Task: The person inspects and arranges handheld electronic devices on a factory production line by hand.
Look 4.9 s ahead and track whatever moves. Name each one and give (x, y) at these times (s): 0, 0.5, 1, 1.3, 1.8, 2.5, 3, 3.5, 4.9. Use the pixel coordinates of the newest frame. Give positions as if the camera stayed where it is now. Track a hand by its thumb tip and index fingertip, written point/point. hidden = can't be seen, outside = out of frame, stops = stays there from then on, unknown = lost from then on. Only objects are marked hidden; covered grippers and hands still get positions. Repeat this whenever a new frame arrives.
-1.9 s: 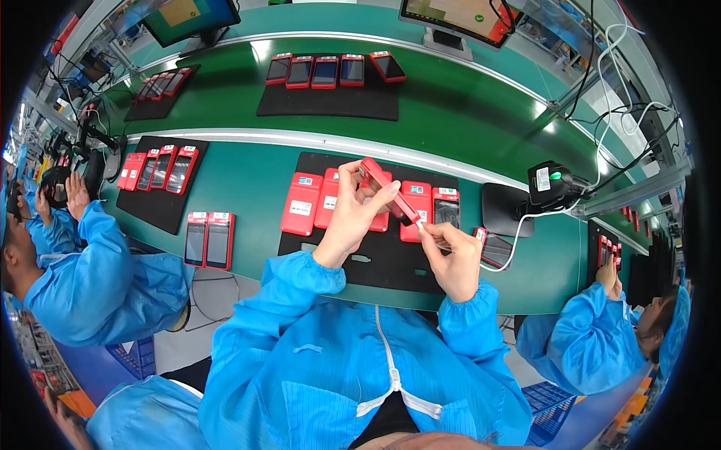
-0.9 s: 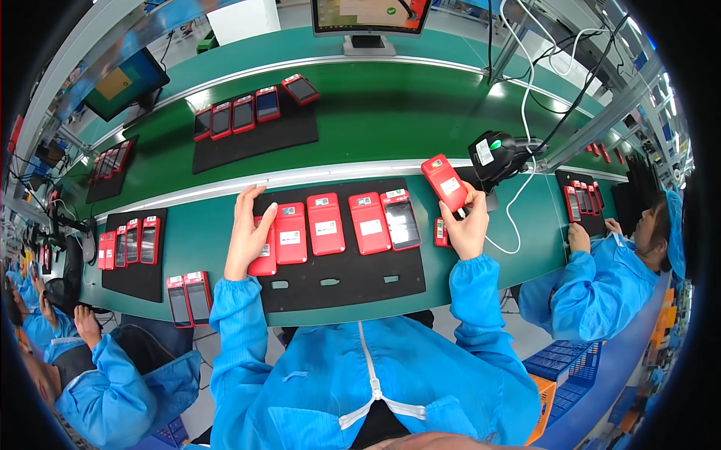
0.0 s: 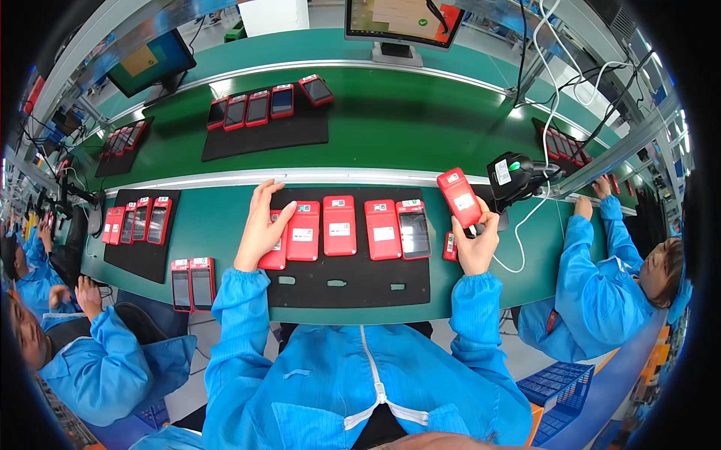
red handheld terminal: (460, 198) (463, 197) (390, 232) (374, 245) (366, 266) (368, 270) (344, 239) (342, 223) hidden
white charging cable: (517, 231) (517, 228) (494, 221) (489, 203) (480, 212) (482, 215) (485, 208) (487, 225) (487, 225)
red handheld terminal: (452, 246) (452, 246) (452, 246) (452, 246) (452, 246) (452, 246) (452, 246) (472, 251) (500, 260)
left hand: (292, 205)/(282, 185) (292, 204)/(282, 187) (339, 245)/(329, 199) (366, 266)/(360, 222) (360, 292)/(347, 252) (353, 283)/(346, 256) (339, 259)/(313, 226) (330, 237)/(311, 208) (276, 231)/(264, 208)
right hand: (456, 218)/(479, 221) (459, 216)/(483, 222) (402, 257)/(430, 243) (390, 270)/(415, 250) (388, 285)/(405, 262) (391, 294)/(405, 270) (390, 261)/(396, 221) (461, 266)/(484, 245) (445, 237)/(440, 218)

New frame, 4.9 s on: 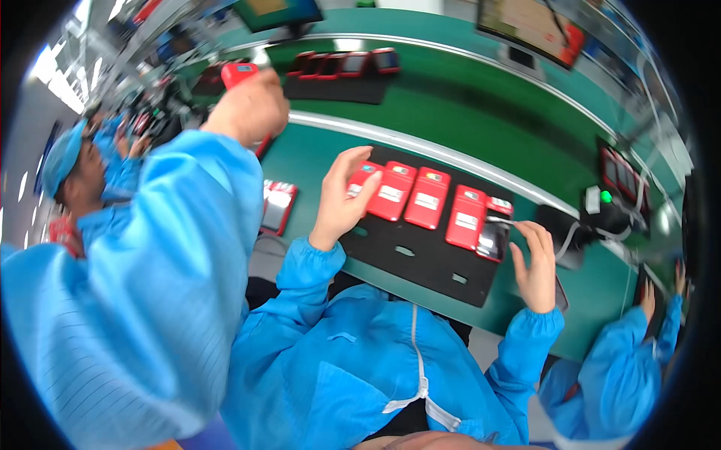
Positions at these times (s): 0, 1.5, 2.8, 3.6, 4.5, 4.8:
red handheld terminal: (493, 231) (493, 231) (493, 231) (494, 184) (495, 187) (496, 212)
white charging cable: (560, 250) (569, 251) (573, 254) (579, 259) (570, 255) (569, 264)
left hand: (363, 180)/(358, 156) (364, 210)/(350, 183) (435, 237)/(458, 190) (496, 220)/(477, 144) (497, 225)/(491, 151) (489, 251)/(494, 175)
right hand: (517, 249)/(520, 227) (513, 225)/(513, 219) (510, 223)/(512, 216) (513, 221)/(514, 232) (512, 224)/(511, 228) (516, 228)/(498, 209)

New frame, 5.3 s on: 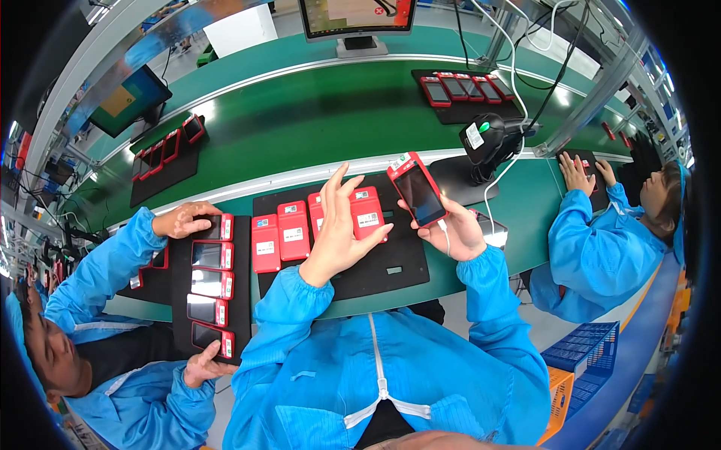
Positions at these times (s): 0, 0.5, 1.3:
left hand: (388, 228)/(361, 175) (369, 227)/(348, 189) (367, 230)/(350, 195)

